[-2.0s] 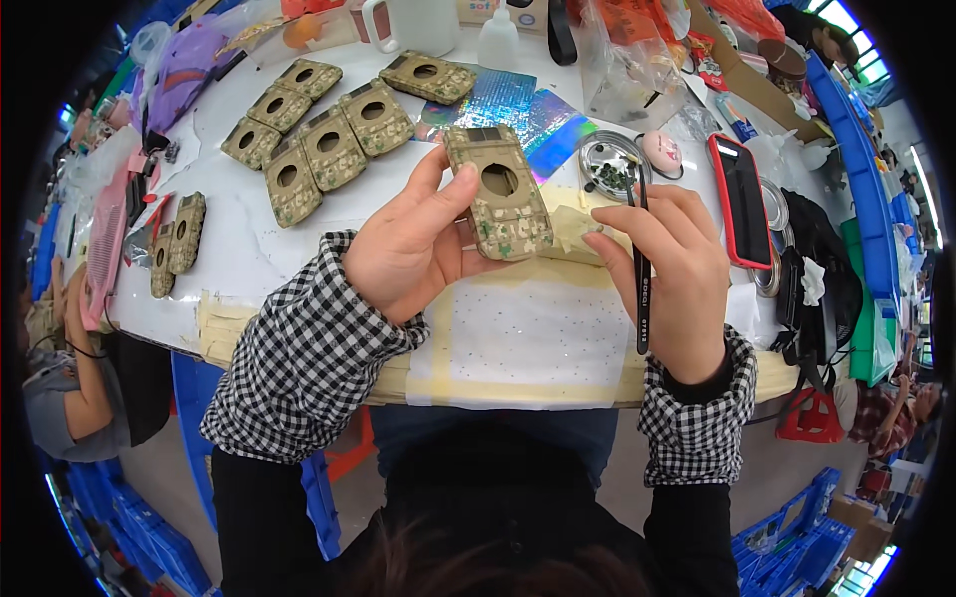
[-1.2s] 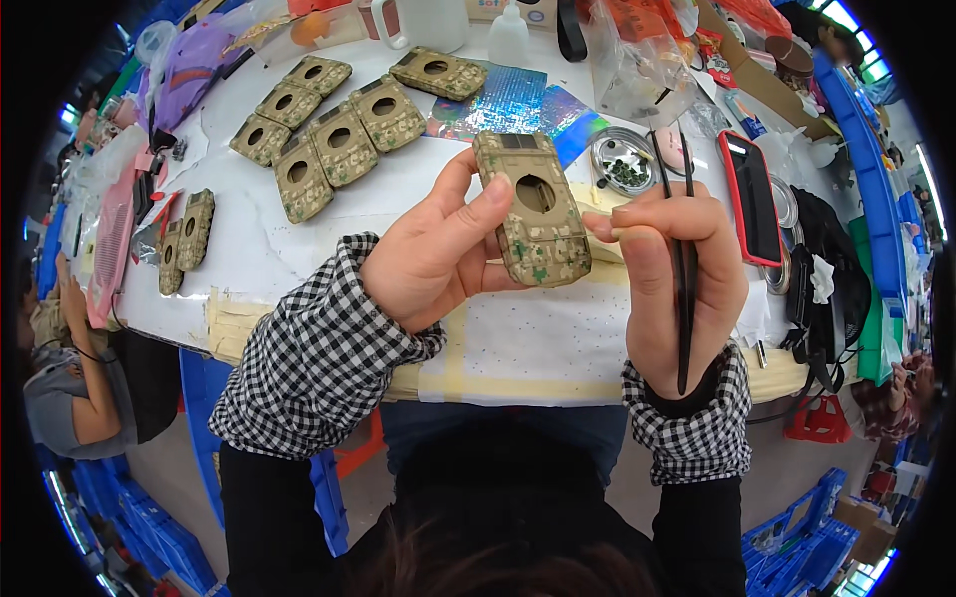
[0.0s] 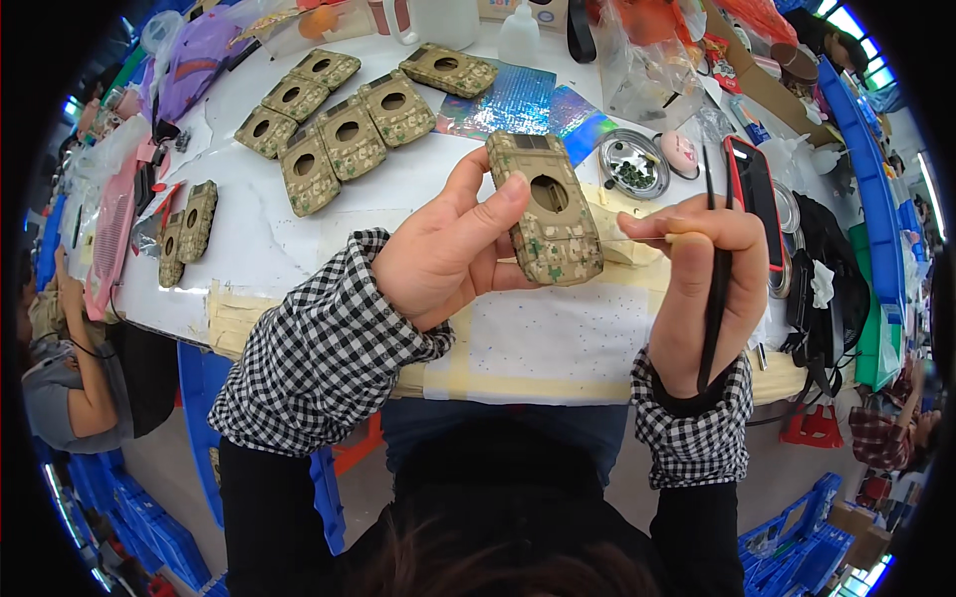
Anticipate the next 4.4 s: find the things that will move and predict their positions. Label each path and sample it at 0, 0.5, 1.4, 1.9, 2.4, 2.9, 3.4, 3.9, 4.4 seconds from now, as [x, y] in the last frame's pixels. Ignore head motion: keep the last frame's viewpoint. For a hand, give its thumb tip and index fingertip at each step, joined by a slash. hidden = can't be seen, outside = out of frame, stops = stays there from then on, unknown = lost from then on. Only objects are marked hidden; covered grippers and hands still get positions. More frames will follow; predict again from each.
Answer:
camouflage toy tank hull: [545, 209] [534, 198] [503, 168] [500, 164] [497, 166] [494, 167] [521, 198] stops
black tweezers: [719, 269] [676, 263] [610, 337] [577, 300] [573, 296] [619, 293] [670, 232] [661, 243] [658, 245]
small glue applicator needle: [666, 237] [631, 223] [628, 236] [628, 236] [628, 236] [628, 236] hidden hidden hidden
left hand: [515, 168]/[540, 151] [501, 162]/[529, 147] [463, 134]/[515, 135] [459, 135]/[508, 134] unknown
right hand: [673, 230]/[675, 225] [642, 228]/[659, 221] [559, 350]/[557, 316] [520, 316]/[519, 307] [521, 309]/[519, 304] [568, 295]/[557, 290] [611, 223]/[593, 204] [582, 240]/[580, 219] [578, 242]/[578, 217]

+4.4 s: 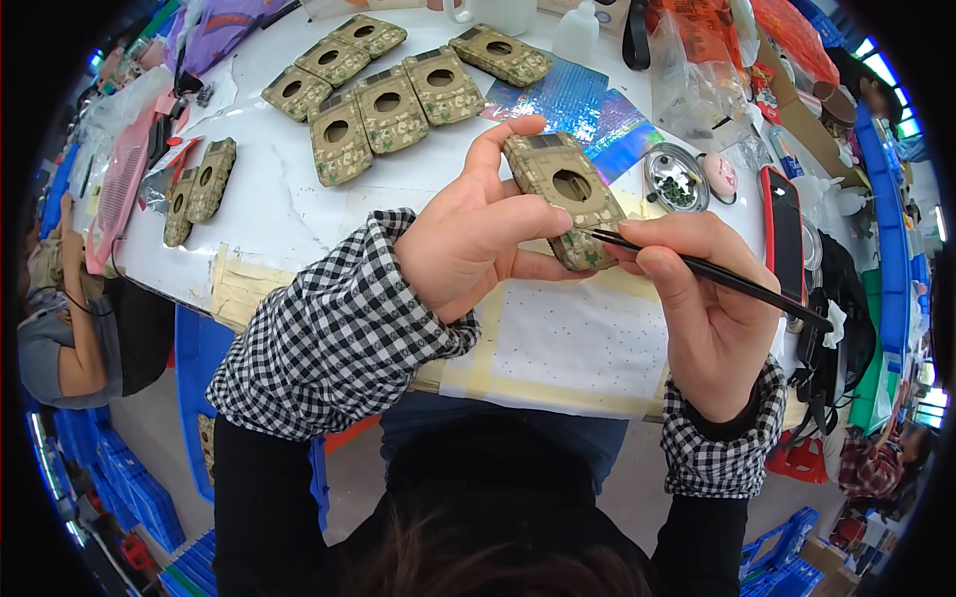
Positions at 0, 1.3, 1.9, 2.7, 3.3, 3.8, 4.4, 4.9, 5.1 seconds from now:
black tweezers: [713, 272] [701, 283] [691, 289] [697, 286] [695, 284] [694, 284] [694, 284] [698, 274] [699, 272]
left hand: [567, 209]/[540, 131] [562, 222]/[543, 134] [555, 230]/[541, 133] [555, 228]/[542, 135] [556, 227]/[546, 135] [555, 232]/[544, 135] stops
right hand: [634, 256]/[636, 230] [617, 264]/[624, 240] [608, 271]/[615, 248] [611, 270]/[619, 242] [610, 267]/[620, 238] [609, 269]/[617, 240] [610, 270]/[616, 242] [620, 264]/[623, 239] [623, 263]/[625, 238]

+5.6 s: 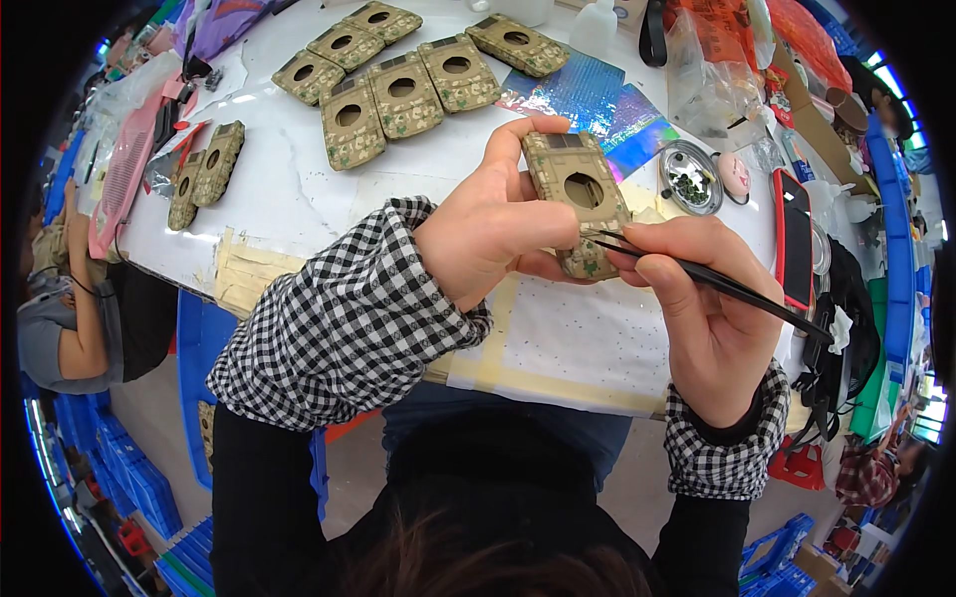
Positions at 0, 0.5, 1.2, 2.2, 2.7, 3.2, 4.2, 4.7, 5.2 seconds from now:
camouflage toy tank hull: [580, 204] [580, 205] [582, 207] [582, 205] [582, 206] [579, 207] [507, 182] [459, 213] [448, 217]
black tweezers: [715, 279] [713, 283] [719, 264] [720, 285] [715, 289] [711, 292] [734, 361] [642, 431] [733, 367]
left hand: [572, 229]/[565, 129] [571, 229]/[564, 131] [575, 232]/[569, 136] [574, 229]/[568, 134] [575, 228]/[568, 134] [574, 233]/[567, 134] [489, 171]/[486, 120] [455, 222]/[443, 143] [437, 228]/[421, 153]
right hand: [648, 262]/[641, 234] [629, 266]/[641, 236] [659, 252]/[648, 228] [633, 270]/[647, 234] [630, 273]/[646, 236] [628, 274]/[642, 236] [660, 347]/[692, 293] [616, 426]/[629, 407] [734, 362]/[704, 340]

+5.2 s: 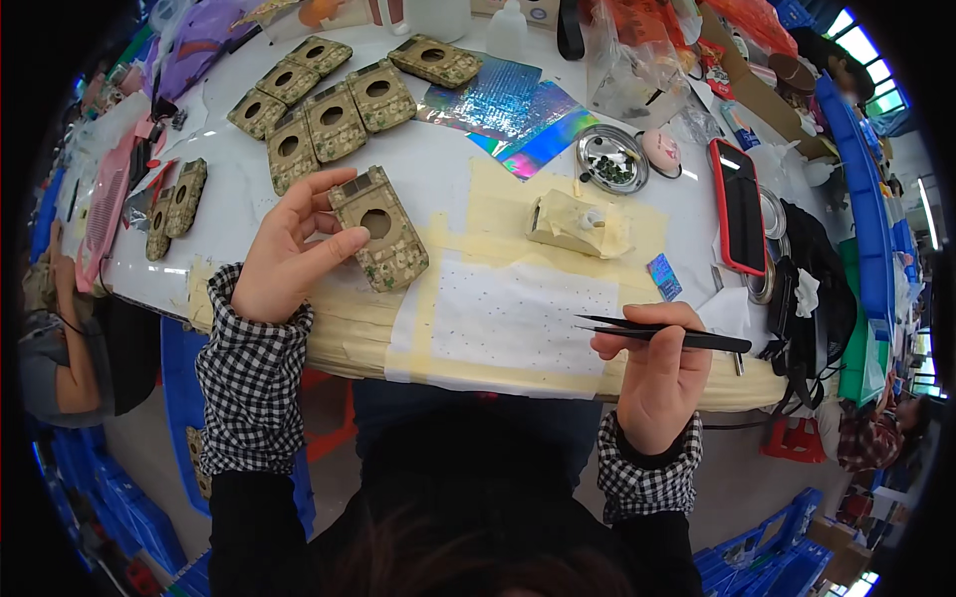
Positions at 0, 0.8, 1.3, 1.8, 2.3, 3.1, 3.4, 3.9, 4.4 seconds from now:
black tweezers: [665, 334] [610, 395] [537, 430] [553, 448] [566, 442] [565, 439] [562, 442] [560, 446] [585, 455]
metal craft knife: [727, 313] [727, 313] [727, 313] [727, 313] [735, 327] [651, 403] stops
left hand: [363, 238]/[349, 173] [354, 264]/[343, 209] [542, 400]/[562, 445] [571, 415]/[570, 460] [582, 410]/[577, 451] [577, 409]/[571, 447] [578, 411]/[571, 448] [576, 417]/[565, 459] [579, 461]/[574, 448]
right hand: [663, 329]/[630, 311] [569, 390]/[593, 354] [663, 387]/[696, 340] [783, 343]/[789, 337] [735, 334]/[745, 319] [652, 419]/[644, 382] stops

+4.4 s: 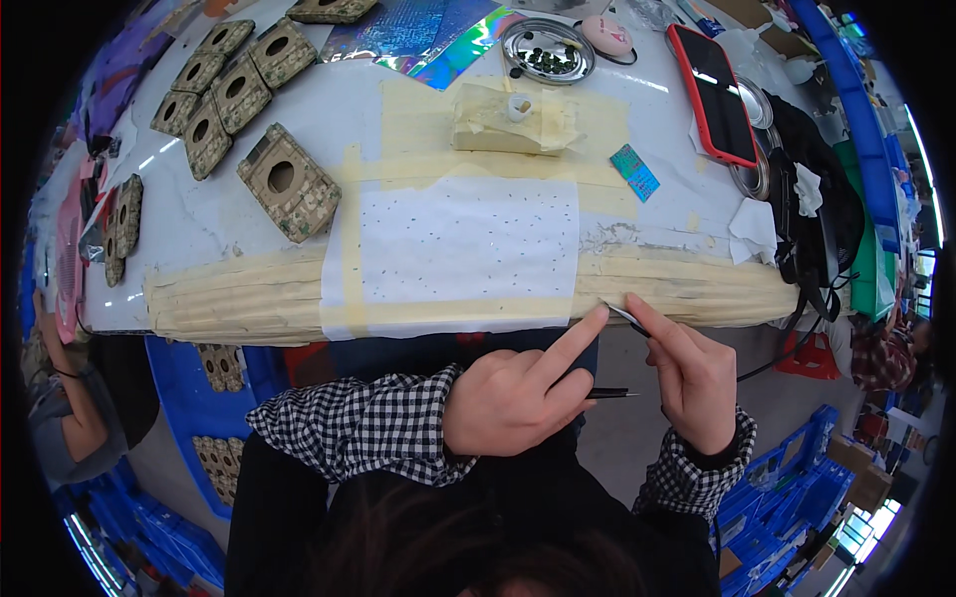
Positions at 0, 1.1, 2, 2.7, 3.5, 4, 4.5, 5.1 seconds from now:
camouflage toy tank hull: [288, 182] [288, 182] [288, 182] [288, 182] [288, 182] [265, 178] [408, 128] [396, 90]
black tweezers: [575, 394] [608, 373] [609, 368] [532, 337] [713, 361] [695, 372] [658, 266] [696, 172]
metal craft knife: [636, 324] [638, 324] [640, 320] [702, 223] stops
left hand: [570, 401]/[560, 387] [569, 373]/[555, 368] [572, 370]/[564, 354] [520, 309]/[558, 356] [306, 257]/[221, 169] [322, 242]/[207, 124] [404, 380]/outside [337, 75]/[423, 60]
right hand: [650, 340]/[638, 296] [654, 341]/[638, 296] [660, 339]/[643, 295] [688, 294]/[704, 265] [710, 426]/[736, 309] [659, 401]/[673, 317] [518, 267]/[624, 183] [618, 70]/[616, 73]

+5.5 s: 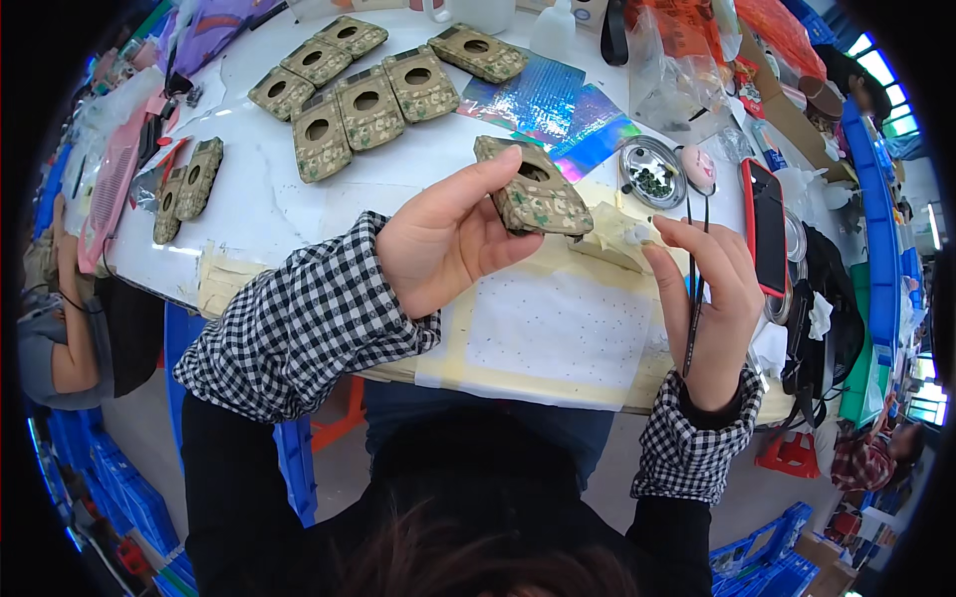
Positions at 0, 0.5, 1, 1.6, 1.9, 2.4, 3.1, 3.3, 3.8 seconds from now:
camouflage toy tank hull: [533, 187] [545, 208] [559, 234] [560, 237] [559, 236] [542, 204] [539, 196] [539, 197] [535, 203]
black tweezers: [695, 287] [719, 298] [702, 307] [695, 300] [702, 300] [706, 287] [634, 371] [620, 370] [591, 359]
small glue applicator needle: [647, 242] [673, 241] [639, 264] [629, 258] [641, 257] [664, 236] [654, 241] stops
left hand: [492, 154]/[547, 167] [514, 163]/[560, 196] [545, 193]/[570, 224] [548, 197]/[573, 225] [546, 197]/[575, 223] [507, 161]/[563, 188] [504, 155]/[562, 179] [502, 156]/[563, 181] [514, 158]/[566, 194]
right hand: [658, 250]/[673, 227] [687, 249]/[700, 233] [635, 269]/[654, 247] [633, 264]/[645, 246] [652, 258]/[662, 245] [675, 237]/[688, 231] [585, 381]/[596, 350] [568, 374]/[580, 349] [537, 361]/[547, 343]

